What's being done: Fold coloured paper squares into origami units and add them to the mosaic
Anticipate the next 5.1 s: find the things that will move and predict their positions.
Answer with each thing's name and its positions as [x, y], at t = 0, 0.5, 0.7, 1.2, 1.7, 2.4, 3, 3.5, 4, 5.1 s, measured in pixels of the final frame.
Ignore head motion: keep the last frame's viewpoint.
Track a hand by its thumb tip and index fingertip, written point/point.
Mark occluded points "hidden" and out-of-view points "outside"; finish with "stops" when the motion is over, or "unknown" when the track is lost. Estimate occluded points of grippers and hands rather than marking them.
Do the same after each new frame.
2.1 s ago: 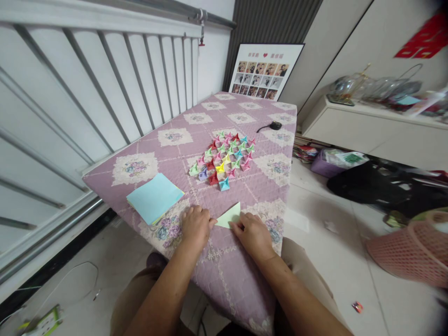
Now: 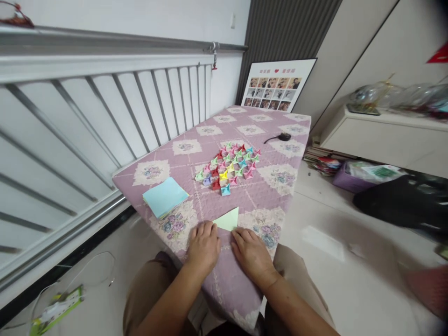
light green origami paper: [228, 220] [230, 222] [230, 222] [231, 219] [241, 216] [231, 224] [228, 225] [226, 224] [228, 224] [235, 222]
left hand: [218, 238]/[217, 225] [215, 238]/[212, 224] [215, 239]/[213, 225] [214, 239]/[212, 222] [243, 225]/[240, 224] [234, 226]/[232, 227] [232, 227]/[233, 229] [233, 226]/[232, 229] [234, 225]/[233, 227] [235, 227]/[228, 219]
right hand: [235, 242]/[230, 234] [240, 242]/[237, 239] [244, 232]/[246, 224] [238, 220]/[239, 223] [251, 215]/[243, 215] [250, 220]/[245, 216] [247, 223]/[240, 219] [246, 224]/[238, 221] [246, 224]/[238, 220] [245, 234]/[242, 236]

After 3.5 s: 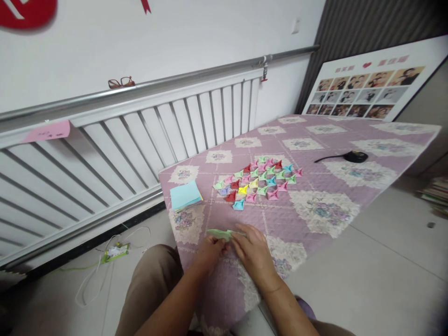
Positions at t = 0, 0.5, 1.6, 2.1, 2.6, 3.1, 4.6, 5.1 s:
light green origami paper: [220, 233] [220, 233] [229, 235] [229, 232] [228, 248] [227, 250] [238, 235] [242, 241]
left hand: [227, 239]/[228, 242] [227, 238]/[227, 240] [229, 241]/[227, 231] [228, 248]/[233, 243] [216, 245]/[219, 247] [215, 247]/[220, 250] [240, 245]/[236, 242] [246, 246]/[244, 243]
right hand: [236, 240]/[230, 235] [236, 240]/[230, 234] [230, 248]/[228, 250] [232, 251]/[228, 251] [233, 252]/[230, 261] [232, 265]/[223, 261] [241, 243]/[236, 243] [244, 240]/[241, 239]

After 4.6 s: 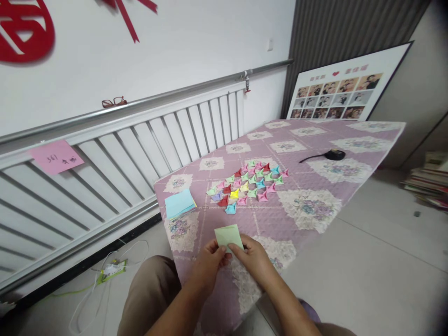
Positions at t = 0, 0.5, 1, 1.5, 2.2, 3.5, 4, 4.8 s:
light green origami paper: [228, 237] [231, 242] [232, 244] [233, 248] [229, 246] [230, 251] stops
left hand: [229, 246]/[227, 244] [235, 247]/[234, 245] [236, 251]/[236, 249] [233, 256]/[235, 256] [232, 258]/[229, 249] [222, 281]/[231, 268] [221, 280]/[228, 265] [224, 255]/[220, 238]
right hand: [230, 244]/[227, 245] [233, 240]/[231, 240] [234, 238]/[236, 226] [235, 236]/[236, 244] [233, 239]/[235, 245] [240, 238]/[239, 238] [229, 258]/[230, 261] [237, 251]/[237, 241]

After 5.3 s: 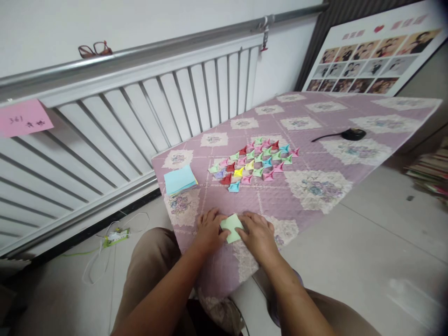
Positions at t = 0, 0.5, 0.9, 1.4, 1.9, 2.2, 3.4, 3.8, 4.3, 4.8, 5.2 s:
left hand: [227, 232]/[227, 219] [226, 231]/[227, 218] [225, 225]/[228, 221] [225, 224]/[226, 226] [221, 225]/[224, 227] [220, 228]/[224, 229] [216, 241]/[230, 235] stops
right hand: [240, 228]/[238, 220] [240, 227]/[240, 227] [240, 228]/[240, 229] [239, 229]/[240, 231] [240, 231]/[242, 235] [242, 233]/[242, 238] [237, 242]/[230, 236] [245, 242]/[240, 238] [241, 229]/[241, 218] [242, 227]/[240, 226] [242, 228]/[241, 230]

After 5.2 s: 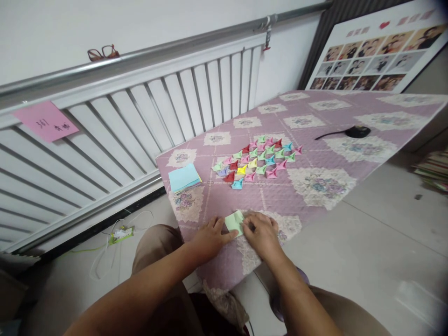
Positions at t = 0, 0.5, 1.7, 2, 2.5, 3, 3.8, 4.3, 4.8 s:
left hand: [221, 239]/[237, 232] [222, 239]/[237, 232] [221, 238]/[235, 230] [221, 238]/[236, 230] [218, 240]/[236, 236] [219, 241]/[236, 236] [230, 224]/[228, 216] [229, 225]/[229, 221] [233, 223]/[234, 220]
right hand: [245, 223]/[245, 226] [244, 225]/[239, 220] [247, 233]/[243, 233] [243, 235]/[237, 229] [251, 239]/[244, 234] [242, 224]/[243, 226] [242, 225]/[248, 214] [243, 225]/[247, 212] [242, 225]/[238, 223]

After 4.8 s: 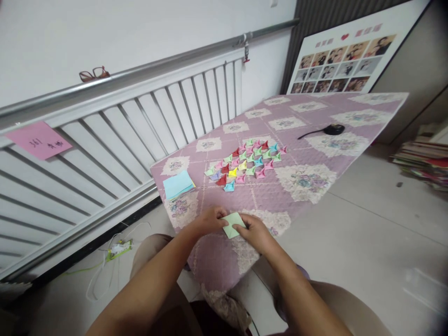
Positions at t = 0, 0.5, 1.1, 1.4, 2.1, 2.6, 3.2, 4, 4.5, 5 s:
light green origami paper: [233, 224] [233, 224] [231, 235] stops
left hand: [226, 224]/[227, 220] [226, 222]/[227, 223] [224, 243]/[224, 244] [224, 239]/[222, 243] [225, 234]/[220, 239] [225, 235]/[220, 239] [225, 235]/[221, 238] [222, 238]/[219, 239] [221, 239]/[219, 240] [219, 238]/[218, 239]
right hand: [235, 224]/[231, 223] [238, 223]/[232, 222] [239, 240]/[238, 241] [241, 237]/[243, 238] [241, 234]/[246, 238] [241, 232]/[247, 238] [240, 235]/[239, 238] [234, 243]/[231, 242] stops

